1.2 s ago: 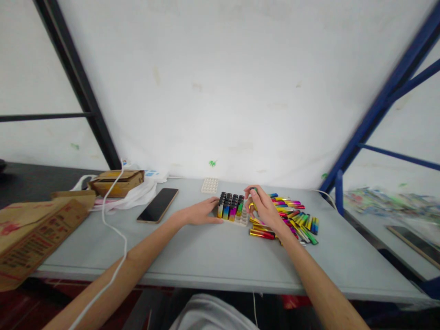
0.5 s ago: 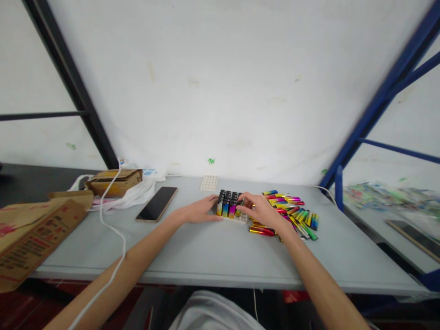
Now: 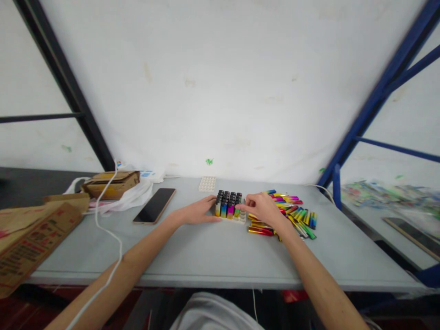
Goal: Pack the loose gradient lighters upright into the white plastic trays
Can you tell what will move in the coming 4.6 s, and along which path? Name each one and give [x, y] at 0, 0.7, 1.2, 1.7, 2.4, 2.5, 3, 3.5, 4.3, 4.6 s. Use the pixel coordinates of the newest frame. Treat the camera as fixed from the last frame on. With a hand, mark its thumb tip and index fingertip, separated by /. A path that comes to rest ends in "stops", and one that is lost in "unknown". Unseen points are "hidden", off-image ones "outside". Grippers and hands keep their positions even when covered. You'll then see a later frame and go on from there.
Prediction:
red-gold gradient lighter: hidden [257, 205] [250, 204] [254, 189] [252, 193] [254, 194] [253, 194] [250, 191] [237, 211] [237, 213]
magenta-gold gradient lighter: hidden [251, 198] [241, 189] stops
right hand: [237, 204]/[248, 210] [253, 200]/[255, 201] [252, 205]/[252, 203] [252, 186]/[252, 190] [245, 187]/[251, 200] [245, 188]/[253, 201] [244, 189]/[250, 201] [246, 187]/[244, 193] [235, 207]/[234, 204] [247, 194]/[241, 190]

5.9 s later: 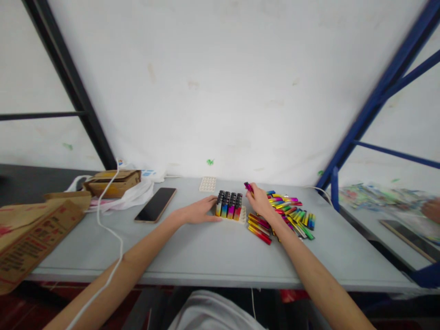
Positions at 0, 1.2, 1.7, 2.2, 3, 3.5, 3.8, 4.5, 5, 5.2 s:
magenta-gold gradient lighter: [250, 189] hidden [251, 195] [251, 196] [246, 199] stops
purple-gold gradient lighter: hidden hidden hidden hidden hidden hidden [255, 217] [256, 191] [255, 193] [256, 190]

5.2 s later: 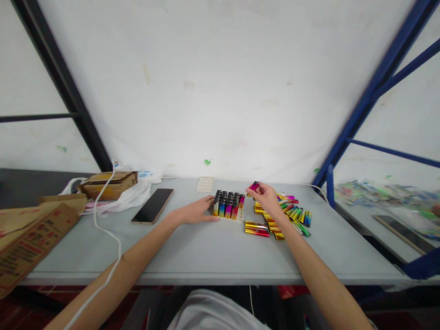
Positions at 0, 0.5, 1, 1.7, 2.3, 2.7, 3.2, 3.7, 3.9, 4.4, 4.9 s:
purple-gold gradient lighter: [253, 189] [257, 186] [255, 190] [254, 193] [252, 195] [250, 192] [243, 203] stops
right hand: [246, 188]/[253, 193] [252, 182]/[251, 188] [248, 184]/[253, 197] [246, 190]/[253, 200] [244, 193]/[253, 202] [247, 188]/[245, 193] [240, 204]/[242, 207] [239, 205]/[247, 212] [239, 204]/[248, 210] [240, 202]/[249, 211] [250, 226]/[253, 221]

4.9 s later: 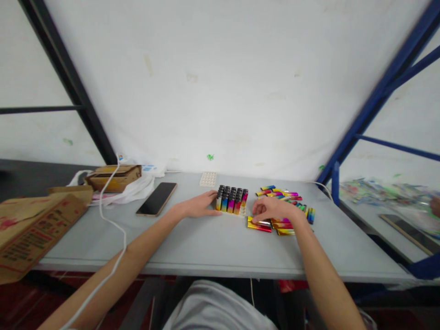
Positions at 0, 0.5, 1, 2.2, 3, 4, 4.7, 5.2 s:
gold gradient lighter: [256, 220] [254, 196] [255, 188] [252, 187] [243, 202] stops
red-gold gradient lighter: [259, 228] [259, 228] [259, 228] [259, 228] [259, 228] [263, 188] [274, 173] [259, 184]
left hand: [221, 214]/[223, 197] [221, 214]/[224, 197] [222, 214]/[224, 197] [221, 214]/[224, 197] [221, 214]/[225, 196] [234, 209]/[228, 220] unknown
right hand: [252, 221]/[255, 216] [250, 198]/[250, 201] [248, 188]/[254, 192] [249, 183]/[251, 192] [242, 202]/[249, 208] [260, 188]/[261, 191] [273, 173]/[272, 177] [254, 181]/[255, 191]

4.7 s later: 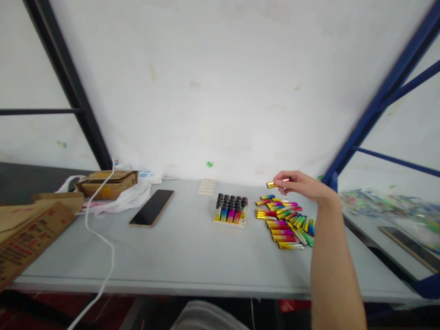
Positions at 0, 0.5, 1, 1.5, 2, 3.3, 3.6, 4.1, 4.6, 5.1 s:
red-gold gradient lighter: [237, 216] [237, 216] [237, 216] [238, 215] [233, 209] stops
red-gold gradient lighter: [276, 183] [261, 194] [260, 197] [260, 201] [259, 202] [239, 207] stops
right hand: [276, 183]/[274, 187] [256, 191]/[257, 201] unknown

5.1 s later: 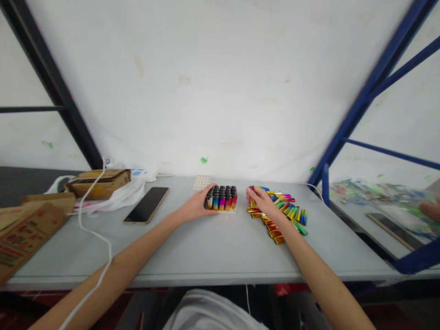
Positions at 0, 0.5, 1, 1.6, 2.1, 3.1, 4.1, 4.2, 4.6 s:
white plastic tray with lighters: [221, 205] [222, 206] [222, 205] [221, 205] [222, 205] [229, 186] stops
empty white plastic tray: [201, 182] [201, 182] [201, 182] [201, 182] [201, 182] [201, 182] [238, 208] stops
red-gold gradient lighter: [228, 204] [228, 204] [228, 203] [227, 204] [227, 203] [234, 184] stops
red-gold gradient lighter: [250, 194] [245, 199] [246, 199] [244, 195] [236, 200] [239, 184] stops
blue-gold gradient lighter: [263, 188] [263, 188] [263, 188] [263, 188] [263, 188] [262, 187] [257, 187] [255, 188] [249, 191]
left hand: [219, 213]/[217, 185] [219, 213]/[217, 185] [219, 213]/[217, 185] [219, 213]/[217, 185] [219, 213]/[217, 185] [225, 192]/[217, 165] [227, 217]/[231, 207] [227, 218]/[229, 201] [228, 219]/[225, 203]
right hand: [246, 189]/[249, 199] [242, 186]/[245, 203] [242, 191]/[247, 203] [244, 185]/[239, 196] [238, 195]/[239, 197] [260, 190]/[260, 186] [251, 185]/[252, 187] [250, 184]/[252, 190] [248, 182]/[244, 193]

